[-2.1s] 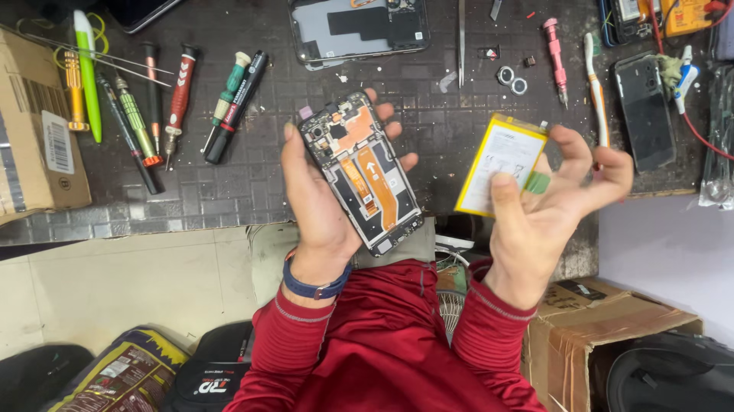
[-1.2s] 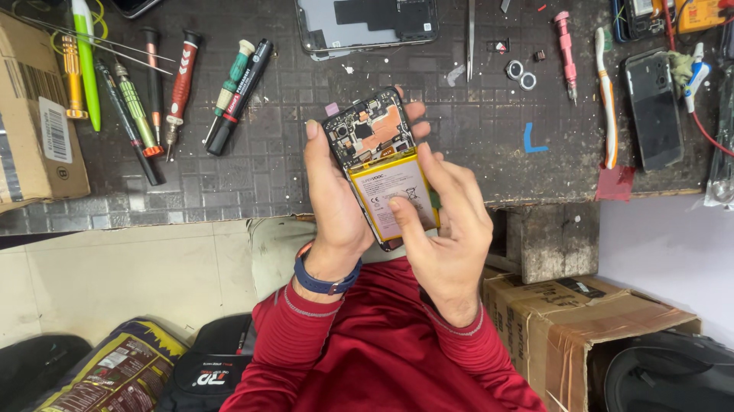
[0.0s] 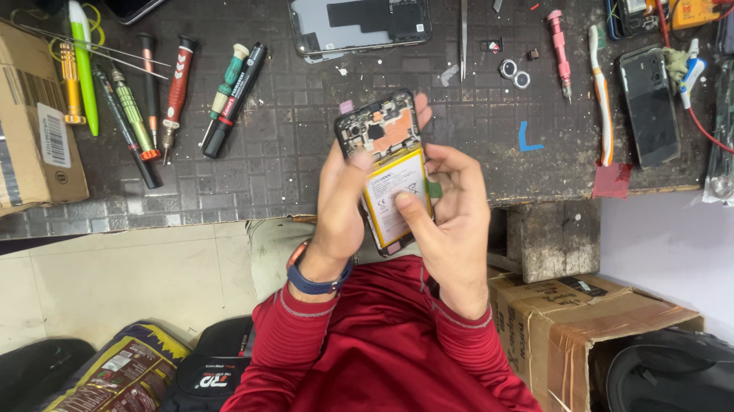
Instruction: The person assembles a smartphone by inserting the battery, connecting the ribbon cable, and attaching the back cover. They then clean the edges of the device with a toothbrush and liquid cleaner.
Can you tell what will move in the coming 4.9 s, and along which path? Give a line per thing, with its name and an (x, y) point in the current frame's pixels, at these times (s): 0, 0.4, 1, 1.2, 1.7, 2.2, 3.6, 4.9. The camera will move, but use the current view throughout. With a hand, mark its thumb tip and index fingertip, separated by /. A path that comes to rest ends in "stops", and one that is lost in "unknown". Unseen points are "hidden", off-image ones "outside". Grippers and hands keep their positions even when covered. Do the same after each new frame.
opened smartphone body: (387, 172) (437, 176) (419, 157) (423, 150) (461, 164) (448, 169) (430, 159) (433, 170)
yellow-edged phone battery: (397, 197) (443, 203) (423, 185) (425, 177) (452, 195) (440, 198) (426, 190) (431, 199)
left hand: (361, 151)/(398, 105) (435, 179)/(454, 120) (421, 164)/(421, 118) (428, 154)/(437, 115) (458, 180)/(468, 136) (445, 188)/(454, 143) (433, 180)/(437, 138) (422, 178)/(430, 138)
right hand: (397, 194)/(429, 146) (441, 202)/(475, 156) (432, 209)/(458, 148) (435, 209)/(475, 143) (500, 149)/(514, 114) (485, 150)/(485, 132) (467, 168)/(471, 144) (439, 197)/(435, 171)

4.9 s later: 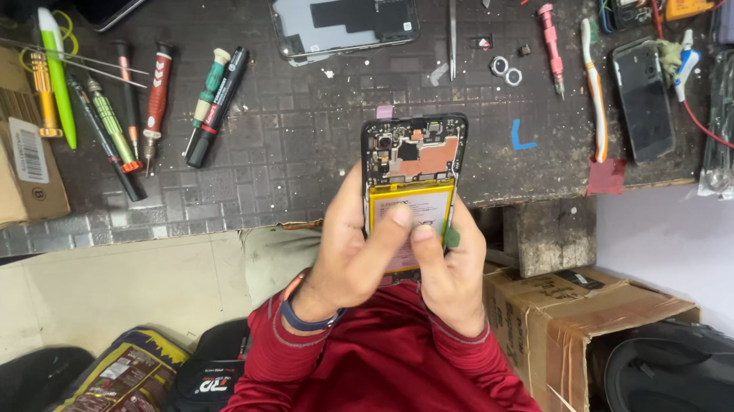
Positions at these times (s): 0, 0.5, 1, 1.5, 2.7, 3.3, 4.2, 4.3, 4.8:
opened smartphone body: (412, 192) (417, 211) (406, 212) (391, 208) (372, 237) (389, 220) (393, 224) stops
yellow-edged phone battery: (409, 227) (417, 245) (405, 241) (398, 238) hidden hidden hidden hidden hidden
left hand: (397, 204)/(406, 156) (398, 196)/(413, 168) (422, 208)/(414, 169) (415, 196)/(395, 167) (348, 237)/(365, 201) (392, 204)/(396, 183) (400, 210)/(400, 189) (399, 209)/(400, 186) (399, 209)/(399, 183)
right hand: (420, 223)/(415, 190) (428, 244)/(424, 209) (417, 242)/(420, 201) (414, 248)/(418, 210) (461, 226)/(449, 218) (428, 233)/(429, 231) (422, 238)/(430, 240) stops

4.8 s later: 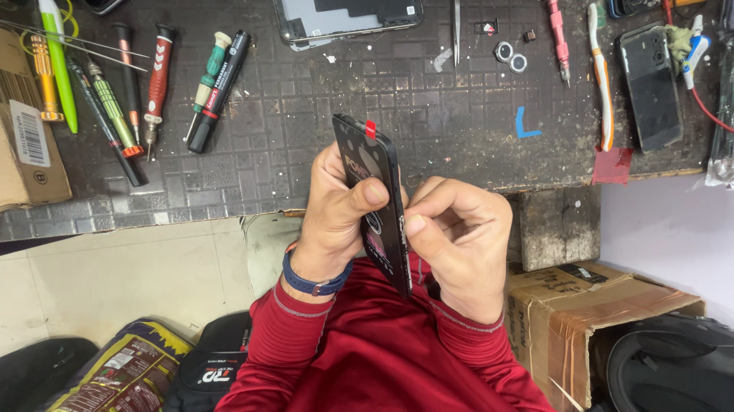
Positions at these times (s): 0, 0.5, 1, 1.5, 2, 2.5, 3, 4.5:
left hand: (379, 189)/(382, 167) (388, 187)/(386, 163) (390, 191)/(385, 164) (391, 191)/(384, 167) (395, 188)/(387, 162) (396, 189)/(390, 161) stops
right hand: (407, 218)/(412, 223) (409, 215)/(416, 221) (408, 218)/(421, 224) (409, 218)/(420, 223) (411, 216)/(423, 222) (413, 217)/(424, 223) (417, 218)/(426, 226) (417, 222)/(431, 230)

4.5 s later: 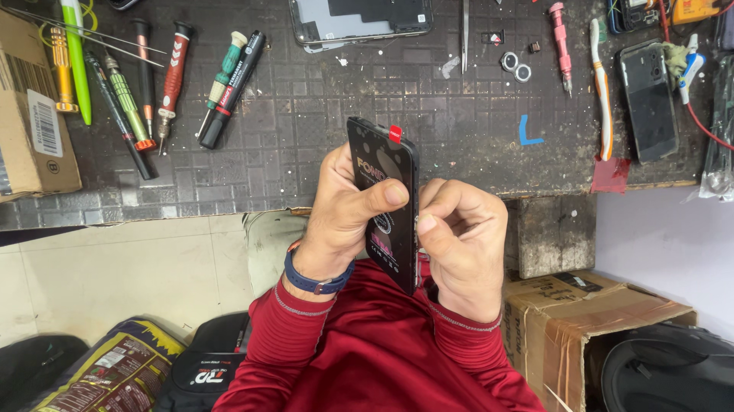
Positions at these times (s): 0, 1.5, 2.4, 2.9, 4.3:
opened smartphone body: (388, 206) (337, 169) (403, 153) (350, 166) (354, 160)
yellow-edged phone battery: hidden (361, 183) (429, 161) (372, 180) (366, 178)
left hand: (402, 190)/(397, 164) (354, 180)/(352, 81) (380, 174)/(352, 128) (374, 191)/(365, 128) (368, 165)/(367, 128)
right hand: (418, 219)/(431, 227) (375, 249)/(444, 214) (476, 161)/(463, 149) (422, 191)/(420, 167) (400, 194)/(399, 170)

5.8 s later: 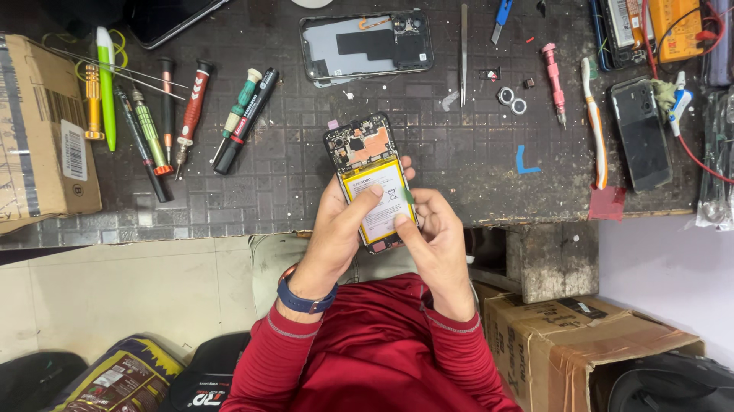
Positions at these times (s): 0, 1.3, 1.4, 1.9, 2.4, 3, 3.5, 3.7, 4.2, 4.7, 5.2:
opened smartphone body: (370, 183) (345, 183) (346, 185) (343, 182) (341, 181) (337, 177) (343, 181) (343, 183) (337, 181) stops
yellow-edged phone battery: (378, 201) (354, 198) (353, 200) (354, 198) (354, 197) (340, 200) (358, 223) (358, 226) (355, 211) (330, 211) (348, 201)
black phone rear frame: (367, 45) (366, 48) (369, 47) (431, 41) (419, 100) (381, 202) (363, 232) (360, 234) (374, 219) (374, 212) (499, 187)
gray phone back panel: (352, 58) (352, 58) (325, 52) (364, 81) stops
left hand: (376, 185)/(388, 153) (304, 172)/(356, 146) (302, 173)/(354, 145) (309, 178)/(355, 145) (310, 176)/(351, 142) (313, 180)/(367, 158) (329, 214)/(374, 155) (326, 225)/(369, 154) (352, 232)/(356, 150) (357, 235)/(352, 150) (341, 225)/(339, 146)
right hand: (398, 214)/(398, 195) (336, 82)/(340, 70) (346, 73)/(350, 64) (449, 72)/(440, 69) (435, 184)/(433, 180) (410, 246)/(402, 246) (406, 268)/(403, 263) (411, 271)/(405, 264) (414, 291)/(431, 237) (365, 241)/(370, 226) (503, 210)/(501, 208)

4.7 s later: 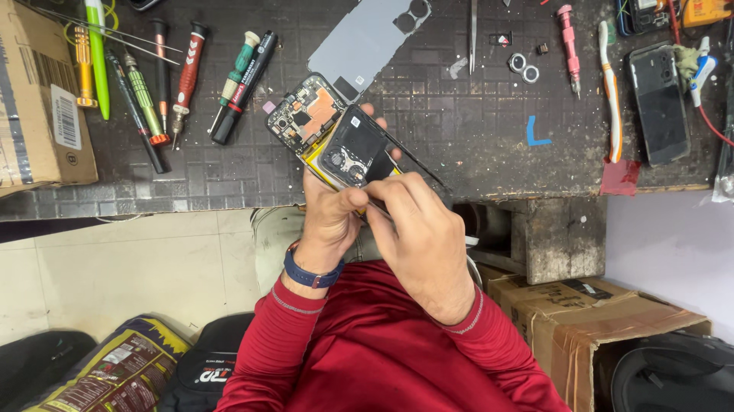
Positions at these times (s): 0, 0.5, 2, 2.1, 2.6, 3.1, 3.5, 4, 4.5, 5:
opened smartphone body: (333, 145) (336, 143) (362, 158) (363, 159) (363, 159) (361, 158) (363, 158) (355, 157) (383, 156) (406, 141)
yellow-edged phone battery: (333, 172) (351, 161) (369, 189) (369, 189) (371, 191) (369, 188) (368, 186) (367, 184) (401, 176) (421, 163)
black phone rear frame: (378, 174) (513, 143) (392, 151) (392, 152) (390, 153) (388, 157) (391, 154) (388, 154) (383, 152) (407, 141)
left hand: (361, 194)/(355, 109) (344, 184)/(341, 105) (338, 175)/(387, 150) (340, 176)/(390, 155) (343, 180)/(386, 161) (342, 179)/(393, 166) (349, 178)/(397, 164) (331, 159)/(388, 126) (347, 148)/(397, 102) (340, 126)/(413, 76)
right hand: (369, 204)/(375, 187) (518, 167)/(515, 165) (379, 180)/(380, 165) (381, 181)/(380, 168) (381, 181)/(380, 168) (377, 184)/(378, 168) (383, 186)/(380, 167) (372, 200)/(381, 169) (402, 210)/(424, 155) (416, 220)/(478, 131)

